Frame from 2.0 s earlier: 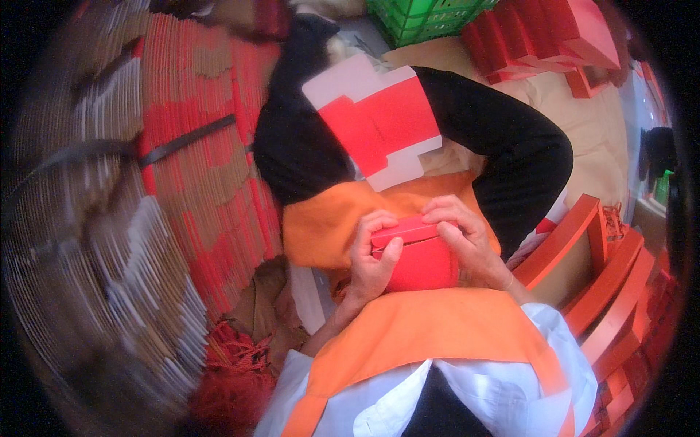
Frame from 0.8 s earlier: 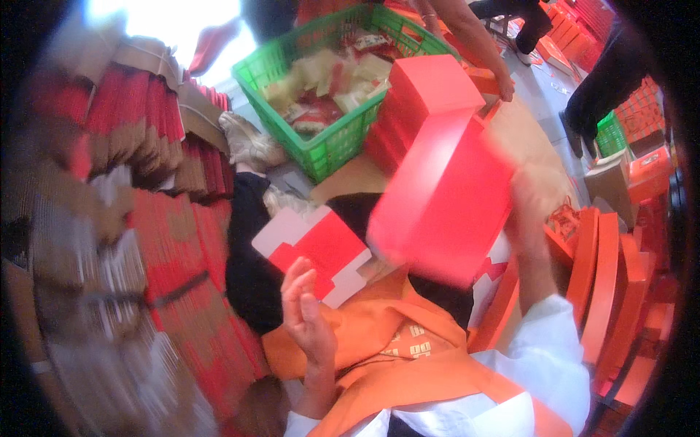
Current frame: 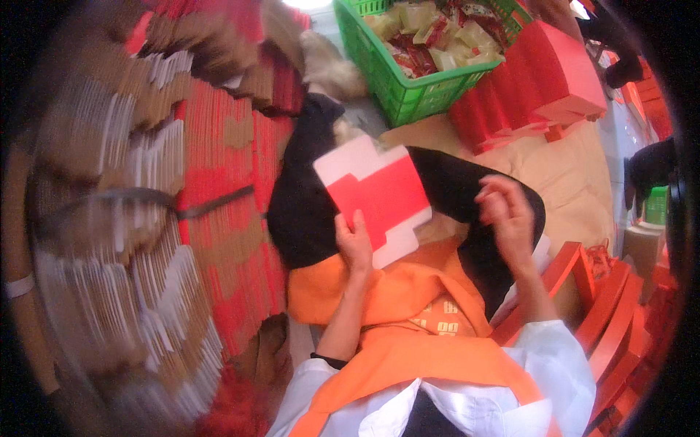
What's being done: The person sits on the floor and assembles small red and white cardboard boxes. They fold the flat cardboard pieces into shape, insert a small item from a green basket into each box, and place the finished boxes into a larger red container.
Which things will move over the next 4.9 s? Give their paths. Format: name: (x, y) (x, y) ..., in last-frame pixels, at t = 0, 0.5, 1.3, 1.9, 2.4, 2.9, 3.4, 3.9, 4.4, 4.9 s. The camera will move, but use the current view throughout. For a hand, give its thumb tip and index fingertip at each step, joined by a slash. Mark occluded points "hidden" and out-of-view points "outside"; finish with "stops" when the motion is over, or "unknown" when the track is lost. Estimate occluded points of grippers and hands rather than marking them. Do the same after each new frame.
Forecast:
red cardboard box: (374, 200) (393, 196) (391, 232) (414, 299) (422, 296) (423, 298) (429, 295) (400, 252) (359, 232) (358, 227)
left hand: (357, 212)/(351, 207) (364, 228)/(369, 228) (376, 252)/(369, 243) (398, 313)/(390, 276) (400, 290)/(390, 280) (406, 285)/(402, 271) (408, 287)/(406, 276) (382, 259)/(355, 216) (322, 238)/(310, 230) (323, 235)/(315, 229)
right hand: (491, 196)/(485, 182) (445, 225)/(429, 217) (443, 300)/(431, 299) (430, 290)/(437, 283) (443, 273)/(448, 233) (440, 272)/(438, 263) (448, 261)/(444, 267) (422, 196)/(417, 193) (388, 70)/(387, 65) (397, 57)/(396, 49)

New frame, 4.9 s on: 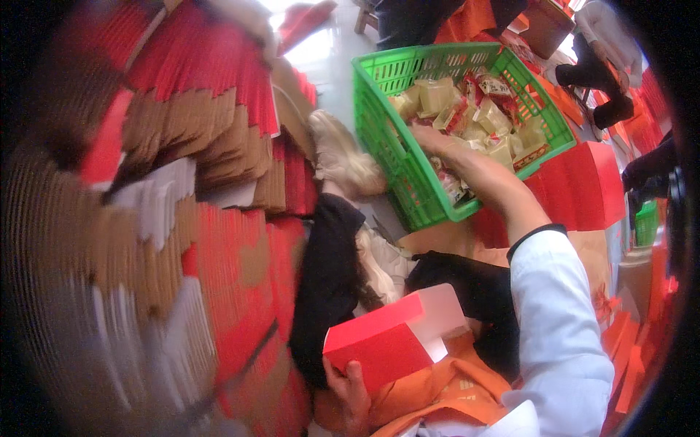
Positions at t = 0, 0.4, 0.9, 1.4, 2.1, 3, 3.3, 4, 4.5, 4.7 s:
red cardboard box: (383, 345) (373, 326) (407, 334) (428, 364) (439, 415) (437, 417) (442, 416) (459, 404) (558, 235) (543, 207)
gold foil packet: hidden (470, 126) (464, 319) (427, 332) hidden hidden hidden hidden hidden hidden
left hand: (354, 362)/(337, 346) (337, 348)/(329, 331) (372, 358)/(367, 341) (399, 385)/(379, 366) (415, 413)/(401, 401) (420, 407)/(417, 400) (420, 408)/(420, 409) (437, 400)/(439, 388) (393, 374)/(390, 362) (387, 378)/(387, 366)
right hand: (405, 141)/(402, 131) (506, 137)/(504, 98) (480, 344)/(471, 329) (458, 372)/(459, 349) (455, 394)/(462, 387) (454, 393)/(446, 392) (456, 395)/(447, 396) (491, 396)/(483, 385) (578, 243)/(571, 236) (562, 213)/(556, 207)

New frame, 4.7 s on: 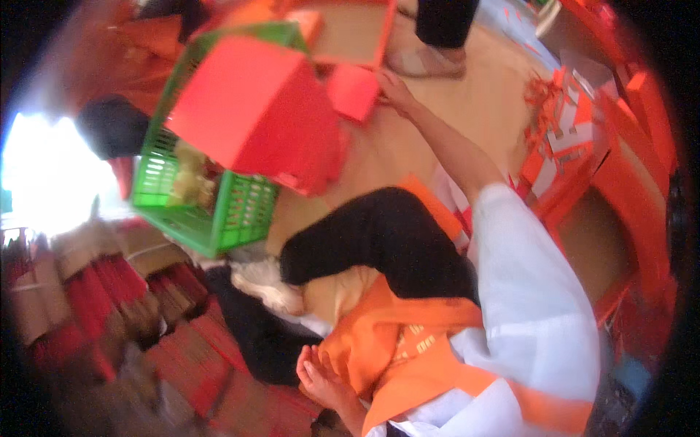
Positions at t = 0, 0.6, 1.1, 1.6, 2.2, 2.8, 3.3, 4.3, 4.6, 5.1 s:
stack of flat red and white box blanks: (478, 217) (478, 217) (478, 217) (478, 217) (468, 212) (475, 212) (477, 207) (504, 171) (499, 151) (323, 332)
left hand: (304, 364)/(303, 354) (308, 343)/(309, 335) (305, 346)/(307, 338) (312, 345)/(312, 337) (315, 349)/(317, 343) (322, 345)/(325, 339) (332, 341)/(332, 335) (337, 338)/(338, 332) (307, 343)/(306, 333) (343, 342)/(317, 337)
right hand: (376, 73)/(370, 73) (454, 155)/(453, 148) (500, 278)/(500, 274) (496, 222)/(495, 210) (474, 209)/(478, 193) (479, 202)/(481, 182) (485, 215)/(479, 189) (521, 205)/(533, 187) (585, 152)/(567, 122) (330, 275)/(323, 248)

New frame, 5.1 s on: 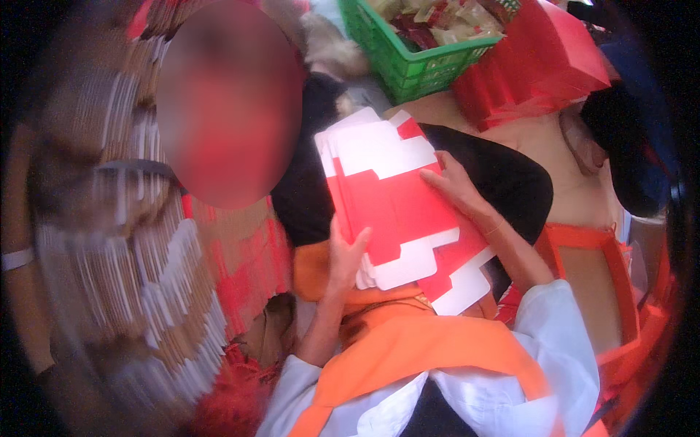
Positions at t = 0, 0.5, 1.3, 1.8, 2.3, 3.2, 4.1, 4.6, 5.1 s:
stack of flat red and white box blanks: (388, 202) (404, 198) (385, 174) (398, 160) stops
red cardboard box: (455, 268) (455, 268) (445, 177) (393, 177) (433, 197) (423, 231) (430, 261) stops
left hand: (370, 230)/(348, 207) (390, 227)/(377, 215) (383, 230)/(342, 211) (363, 178)/(369, 172) (395, 199)/(404, 199) (418, 252)/(382, 220) (411, 246)/(400, 235) (403, 242)/(401, 230) (413, 255)/(407, 238)
right hand: (423, 173)/(430, 153) (462, 180)/(464, 159) (499, 174)/(493, 166) (477, 217)/(468, 196) (471, 209)/(455, 197) (462, 212)/(463, 161) (445, 236)/(444, 214) (447, 223)/(443, 223) (451, 226)/(451, 230)

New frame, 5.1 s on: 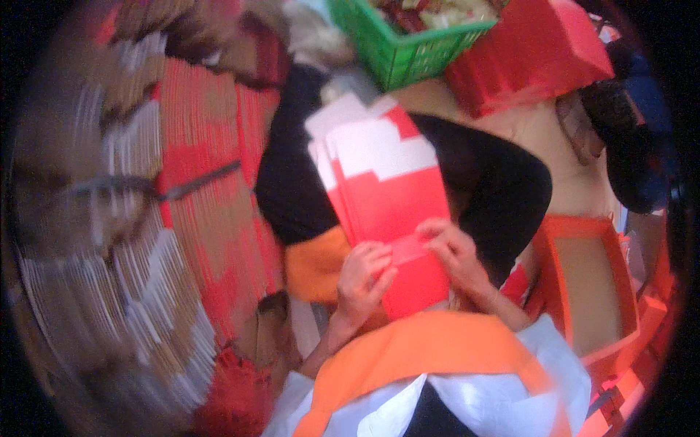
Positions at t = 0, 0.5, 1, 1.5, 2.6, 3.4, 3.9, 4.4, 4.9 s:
red cardboard box: (412, 273) (314, 188) (334, 199) (334, 183) (355, 195) (413, 293) (412, 290) (408, 287) (415, 288)
gold foil packet: hidden hidden (467, 8) outside (379, 163) (410, 273) hidden hidden hidden
left hand: (394, 273)/(388, 258) (269, 204)/(262, 191) (289, 215)/(284, 203) (293, 201)/(289, 192) (324, 215)/(320, 202) (388, 287)/(379, 274) (397, 276)/(387, 266) (386, 271)/(386, 257) (391, 274)/(392, 270)
right hand: (433, 246)/(432, 250) outside (454, 29)/(456, 27) outside (415, 200)/(407, 161) (434, 276)/(439, 268) (429, 268)/(430, 248) (431, 259)/(418, 256) (438, 262)/(425, 264)

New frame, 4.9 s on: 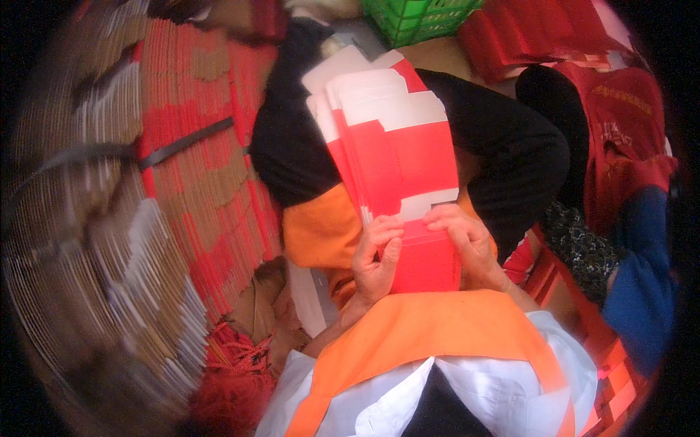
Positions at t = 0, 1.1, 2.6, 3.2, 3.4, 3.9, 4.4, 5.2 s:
red cardboard box: (423, 257) (549, 114) hidden hidden hidden hidden hidden hidden
red and white cardboard box blank: hidden (408, 153) (396, 146) (389, 146) (396, 152) (385, 150) (399, 148) (395, 174)
left hand: (398, 240)/(399, 235) (372, 167)/(364, 140) (388, 174)/(355, 143) (352, 141)/(367, 144) (360, 154)/(372, 156) (357, 159)/(366, 160) (376, 150)/(378, 152) (386, 201)/(367, 183)
right hand: (448, 229)/(434, 230) (615, 142)/(599, 102) (421, 173)/(425, 140) (437, 192)/(424, 182) (447, 173)/(428, 166) (448, 186)/(433, 181) (441, 171)/(426, 162) (480, 225)/(477, 186)

